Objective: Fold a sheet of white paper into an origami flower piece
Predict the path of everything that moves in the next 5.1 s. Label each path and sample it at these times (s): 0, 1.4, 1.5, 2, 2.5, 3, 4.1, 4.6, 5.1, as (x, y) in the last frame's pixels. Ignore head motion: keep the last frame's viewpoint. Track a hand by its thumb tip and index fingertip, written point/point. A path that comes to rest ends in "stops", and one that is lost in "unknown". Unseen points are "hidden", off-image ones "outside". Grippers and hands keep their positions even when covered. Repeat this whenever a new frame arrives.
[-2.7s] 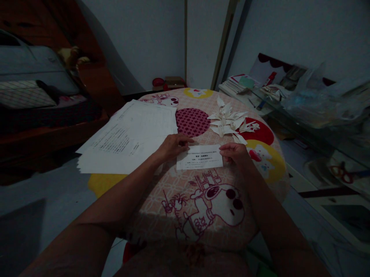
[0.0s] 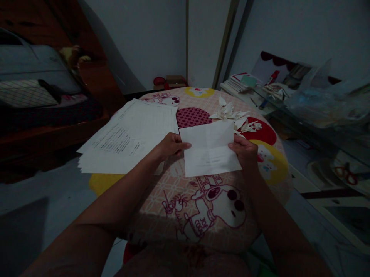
small white printed paper sheet: (209, 148) (202, 156) (201, 157) (201, 157) (199, 158) (198, 159) (199, 156) stops
left hand: (191, 146)/(183, 151) (190, 150)/(192, 145) (190, 153)/(192, 147) (190, 154)/(190, 148) (191, 157)/(191, 151) (190, 156)/(192, 156) (190, 156)/(194, 146) (192, 152)/(194, 152) (190, 144)/(192, 144)
right hand: (229, 145)/(230, 137) (219, 154)/(218, 148) (218, 156)/(217, 151) (214, 156)/(213, 154) (211, 155)/(209, 156) (210, 156)/(208, 160) (212, 153)/(211, 156) stops

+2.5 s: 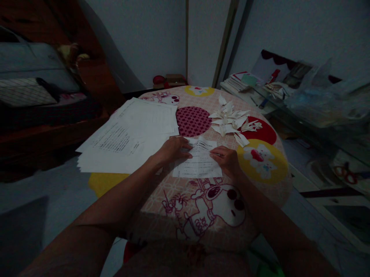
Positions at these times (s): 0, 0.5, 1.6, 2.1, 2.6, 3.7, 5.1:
left hand: (190, 156)/(191, 150) (190, 155)/(192, 155) (190, 155)/(194, 145) (192, 152)/(194, 152) (190, 143)/(192, 143) (202, 154)/(206, 142) (202, 151)/(201, 151)

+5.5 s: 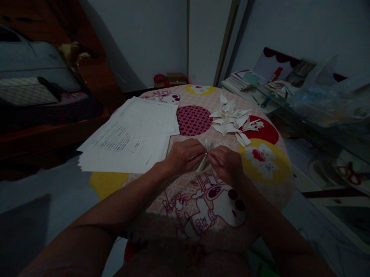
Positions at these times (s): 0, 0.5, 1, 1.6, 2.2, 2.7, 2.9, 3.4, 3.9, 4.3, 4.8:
small white printed paper sheet: (205, 155) (205, 163) (205, 166) (206, 166) (205, 160) (200, 162) (201, 164) (204, 163) (200, 162) (206, 159) (204, 160)
left hand: (205, 154)/(204, 155) (206, 155)/(205, 156) (207, 156)/(203, 158) (207, 156)/(203, 156) (206, 159)/(208, 153) (206, 149)/(197, 151) (205, 150)/(198, 155) (204, 154)/(204, 156) (202, 150)/(201, 153) (201, 154)/(202, 151) (195, 150)/(198, 148)
right hand: (210, 156)/(208, 157) (210, 156)/(209, 159) (208, 157)/(209, 161) (208, 159)/(208, 160) (211, 160)/(205, 159) (207, 158)/(208, 160) (207, 157)/(208, 159) (211, 148)/(212, 156) (210, 154)/(212, 160) (212, 152)/(214, 158) (211, 157)/(209, 150)

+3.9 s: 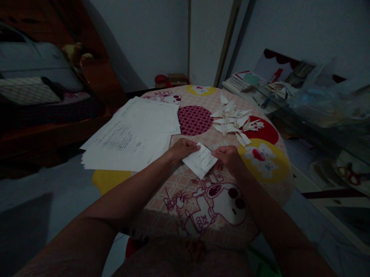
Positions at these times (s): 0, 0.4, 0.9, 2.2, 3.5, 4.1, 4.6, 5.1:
left hand: (203, 149)/(201, 152) (201, 153)/(202, 150) (195, 149)/(199, 147) (198, 168)/(209, 156) (194, 167)/(205, 153) (193, 165)/(195, 152) (194, 167)/(208, 165) unknown
right hand: (210, 153)/(213, 159) (213, 151)/(215, 157) (211, 157)/(209, 150) (207, 165)/(205, 159) (214, 165)/(210, 148) (216, 165)/(211, 151) (218, 161)/(214, 152) (212, 148)/(210, 149)

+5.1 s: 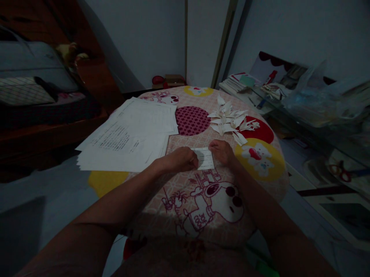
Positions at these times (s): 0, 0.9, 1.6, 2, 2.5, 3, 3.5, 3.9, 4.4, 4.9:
right hand: (210, 148)/(208, 149) (219, 156)/(219, 157) (211, 168)/(209, 169) (209, 166)/(210, 171) (209, 167)/(211, 172) (210, 159)/(214, 166) (211, 161)/(215, 166) (210, 164)/(215, 169) (211, 162)/(213, 167) (212, 162)/(213, 167)

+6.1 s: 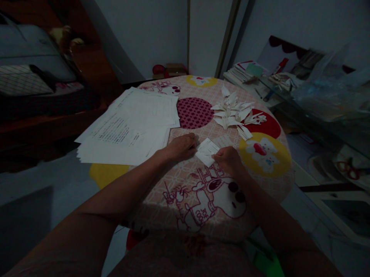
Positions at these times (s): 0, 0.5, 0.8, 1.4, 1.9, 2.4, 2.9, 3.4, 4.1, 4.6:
left hand: (195, 149)/(193, 153) (195, 149)/(196, 150) (201, 154)/(205, 155) (206, 156)/(206, 155) (203, 157)/(206, 157) (202, 157)/(208, 157) (207, 156)/(205, 151) (195, 152)/(200, 147) (204, 145)/(210, 136) (207, 143)/(207, 141)
right hand: (214, 156)/(217, 163) (214, 156)/(217, 163) (214, 156)/(216, 163) (229, 147)/(229, 148) (210, 157)/(212, 159) (216, 157)/(217, 159) (211, 157)/(209, 153) (212, 157)/(210, 153) (212, 158)/(210, 152) (212, 156)/(210, 148)

